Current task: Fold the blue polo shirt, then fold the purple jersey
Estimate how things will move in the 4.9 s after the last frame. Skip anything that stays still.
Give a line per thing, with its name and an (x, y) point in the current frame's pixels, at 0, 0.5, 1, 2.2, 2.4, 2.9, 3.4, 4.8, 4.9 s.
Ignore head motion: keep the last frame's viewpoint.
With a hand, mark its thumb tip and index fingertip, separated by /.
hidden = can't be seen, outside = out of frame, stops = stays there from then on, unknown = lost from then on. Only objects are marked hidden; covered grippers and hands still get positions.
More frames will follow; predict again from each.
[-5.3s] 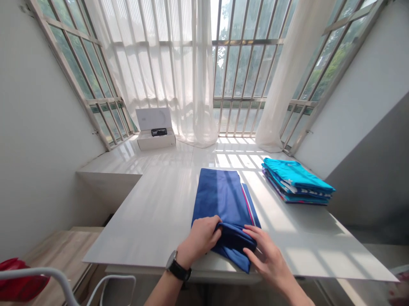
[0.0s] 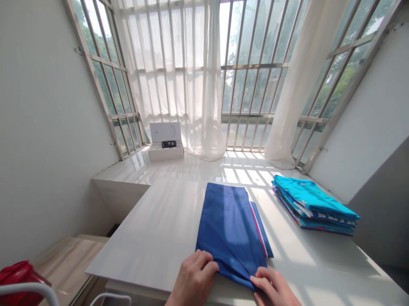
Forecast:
dark blue polo shirt: (231, 232) (232, 232) (232, 232) (232, 251) (230, 254) (232, 253) (231, 238) (229, 234) (229, 234)
left hand: (205, 267)/(217, 272) (203, 269)/(212, 277) (214, 269)/(217, 267) (216, 301)/(225, 286) (212, 295)/(222, 286) (198, 296)/(216, 283) (208, 246)/(206, 257) (207, 231)/(211, 224) (209, 237)/(214, 228)

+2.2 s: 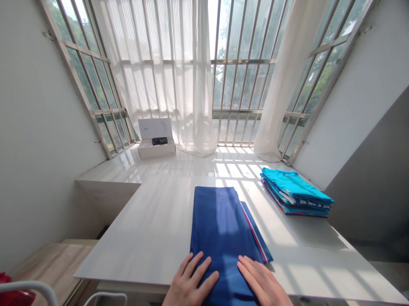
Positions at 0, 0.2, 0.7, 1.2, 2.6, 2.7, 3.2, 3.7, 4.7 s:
dark blue polo shirt: (224, 241) (222, 243) (224, 242) (223, 229) (220, 226) stops
left hand: (209, 288)/(217, 273) (205, 283)/(214, 274) (192, 286)/(209, 272) (201, 239)/(199, 249) (199, 224)/(203, 218) (201, 230)/(206, 221) (205, 231)/(207, 234) (204, 236)/(205, 234) (206, 228)/(206, 232)
right hand: (252, 288)/(238, 265) (252, 291)/(240, 269) (261, 289)/(247, 272) (246, 245)/(245, 248) (244, 233)/(249, 236) stops

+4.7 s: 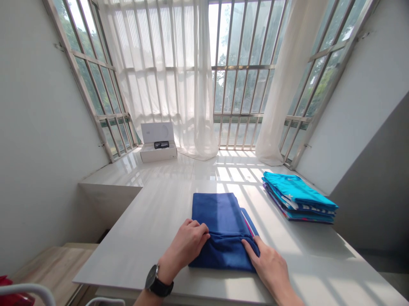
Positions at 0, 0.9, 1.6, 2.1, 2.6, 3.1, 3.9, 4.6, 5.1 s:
left hand: (207, 233)/(207, 237) (202, 227)/(199, 233) (219, 246)/(221, 230) (217, 246)/(216, 226) (217, 246)/(216, 227) (217, 246)/(216, 228) (217, 247)/(216, 228) (217, 247)/(216, 228) (222, 261)/(215, 235)
right hand: (246, 240)/(251, 241) (248, 236)/(249, 246) (231, 247)/(228, 235) (230, 249)/(233, 229) (230, 249)/(233, 229) (230, 249)/(233, 229) (230, 249)/(233, 229) (230, 248)/(233, 229) (234, 244)/(231, 227)

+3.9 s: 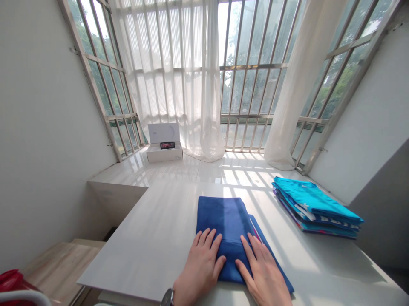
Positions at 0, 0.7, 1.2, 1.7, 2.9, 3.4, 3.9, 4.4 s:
dark blue polo shirt: (229, 239) (229, 239) (227, 241) (224, 242) (224, 242) (225, 251) (225, 259) (226, 269)
left hand: (224, 257)/(223, 236) (224, 257)/(223, 236) (229, 273)/(222, 243) (229, 277)/(228, 246) (215, 296)/(213, 256) unknown

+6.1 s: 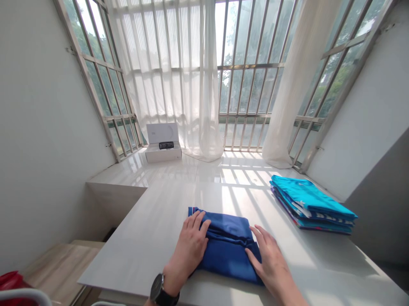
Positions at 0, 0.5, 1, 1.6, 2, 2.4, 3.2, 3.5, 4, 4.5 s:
left hand: (201, 236)/(210, 222) (203, 235)/(211, 225) (203, 237)/(214, 226) (205, 235)/(214, 228) (205, 234)/(215, 230) (206, 235)/(216, 231) (201, 231)/(205, 233) (198, 232)/(201, 234) (197, 235)/(206, 227) (199, 231)/(207, 230)
right hand: (250, 245)/(248, 229) (242, 237)/(240, 226) (241, 231)/(239, 229) (246, 230)/(243, 230) (249, 233)/(245, 232) (228, 234)/(229, 221) (239, 235)/(237, 220) (237, 233)/(240, 218) (238, 233)/(240, 220) (237, 235)/(231, 225)

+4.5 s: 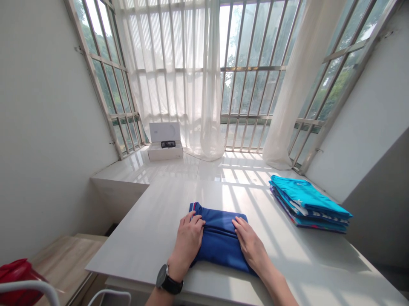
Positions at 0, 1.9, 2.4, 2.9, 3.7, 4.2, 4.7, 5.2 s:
dark blue polo shirt: (219, 238) (221, 262) (225, 287) (278, 296) (329, 251) (317, 213) (311, 192) (309, 195)
left hand: (200, 225)/(207, 224) (191, 292)/(199, 268) unknown
right hand: (237, 230)/(231, 221) outside/(223, 281) outside/(239, 300) unknown

